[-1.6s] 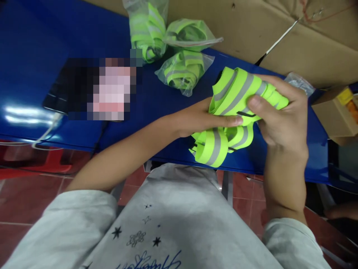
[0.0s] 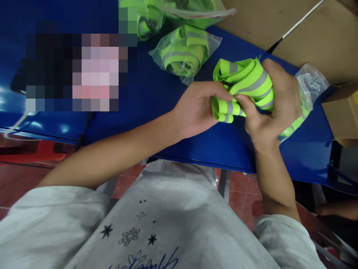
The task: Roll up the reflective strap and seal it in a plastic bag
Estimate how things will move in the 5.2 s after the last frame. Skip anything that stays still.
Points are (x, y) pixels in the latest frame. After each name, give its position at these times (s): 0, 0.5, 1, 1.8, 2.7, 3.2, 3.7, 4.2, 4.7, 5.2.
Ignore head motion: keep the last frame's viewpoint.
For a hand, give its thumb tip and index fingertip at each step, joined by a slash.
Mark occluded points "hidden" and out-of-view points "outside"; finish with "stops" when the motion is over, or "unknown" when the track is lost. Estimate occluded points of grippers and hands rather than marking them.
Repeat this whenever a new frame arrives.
neon green reflective strap: (244, 86) (227, 80) (240, 94) outside (340, 102) (303, 88) (249, 121) (248, 129) (239, 122) (209, 119)
clear zip bag: hidden hidden hidden hidden (237, 140) (213, 137) (193, 128) (199, 130) (205, 120) (218, 119)
bagged green reflective strap: (302, 106) (302, 106) (302, 106) (302, 110) (253, 70) stops
left hand: (233, 96)/(234, 92) (238, 79)/(240, 69) (244, 113)/(259, 69) (281, 121)/(298, 99) (239, 157)/(225, 141) (236, 157)/(258, 123) (228, 142)/(239, 99) (228, 147)/(251, 104) (234, 133)/(270, 100) (253, 119)/(298, 89)
right hand: (236, 104)/(260, 67) (249, 105)/(254, 70) (236, 104)/(244, 82) outside outside/(356, 92) (319, 81)/(300, 76) (242, 123)/(243, 106) (243, 126)/(244, 111) (242, 117)/(245, 108) (259, 115)/(248, 125)

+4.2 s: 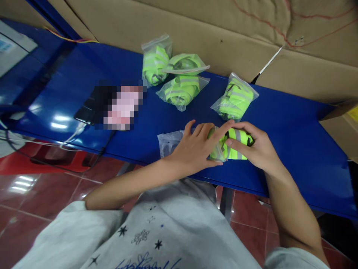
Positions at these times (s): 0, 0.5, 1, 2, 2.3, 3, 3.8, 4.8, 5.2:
neon green reflective strap: (230, 144) (225, 139) (197, 137) (195, 132) (197, 125) (195, 130) (197, 141) (204, 142) (202, 141)
clear zip bag: (190, 146) (194, 137) (205, 136) (198, 129) (199, 122) (198, 128) (199, 138) (206, 139) (203, 138)
left hand: (219, 163)/(229, 123) (223, 149)/(245, 120) (235, 136)/(262, 111) (215, 94)/(208, 107) (206, 86)/(203, 97) (207, 92)/(209, 100) (214, 115)/(214, 118) unknown
right hand: (224, 142)/(226, 130) (225, 134)/(229, 127) (237, 133)/(233, 141) (232, 129)/(236, 131) (229, 119)/(231, 121) (227, 123)/(232, 127) (224, 128)/(227, 131) (230, 134)/(233, 137) (229, 134)/(233, 136)

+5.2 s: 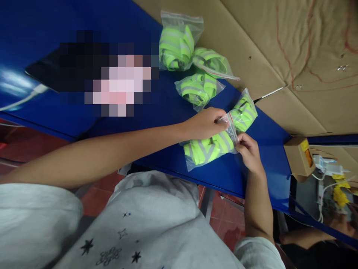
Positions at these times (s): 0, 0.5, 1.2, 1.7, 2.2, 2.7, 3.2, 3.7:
neon green reflective strap: (209, 146) (209, 147) (217, 148) (217, 152) (216, 154) (215, 155) (216, 155) (226, 152)
clear zip bag: (211, 144) (210, 145) (218, 146) (218, 149) (217, 151) (216, 152) (217, 152) (228, 149)
left hand: (228, 125)/(221, 128) (234, 120)/(223, 129) (233, 120)/(233, 130) (235, 131)/(232, 133) (234, 137)/(234, 136) (232, 136)/(233, 137) (235, 129)/(224, 139) (238, 145)/(233, 128)
right hand: (235, 145)/(238, 148) (234, 140)/(236, 143) (236, 140)/(236, 142) (235, 140)/(233, 143) (231, 140)/(231, 140) (231, 140)/(231, 140) (231, 141)/(231, 141) (244, 138)/(242, 139)

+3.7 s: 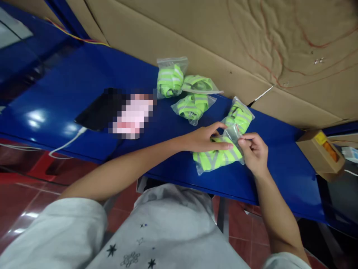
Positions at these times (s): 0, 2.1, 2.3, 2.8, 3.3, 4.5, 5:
neon green reflective strap: (217, 155) (262, 119) stops
clear zip bag: (219, 152) (263, 117) stops
bagged green reflective strap: (194, 106) (194, 106) (194, 106) (194, 106) (198, 106) (205, 102) (205, 102)
bagged green reflective strap: (199, 84) (199, 84) (199, 84) (199, 84) (201, 86) (204, 122) (195, 119)
left hand: (232, 148)/(228, 132) (184, 237)/(219, 198) (189, 175)/(199, 161) (207, 121)/(214, 102) (198, 102)/(200, 91) (221, 139)/(222, 144) (214, 132)/(212, 126)
right hand: (238, 140)/(239, 141) (268, 126)/(269, 121) (264, 129)/(278, 120) (255, 129)/(275, 116) (239, 138)/(244, 124) (226, 133)/(224, 134) (215, 134)/(218, 133)

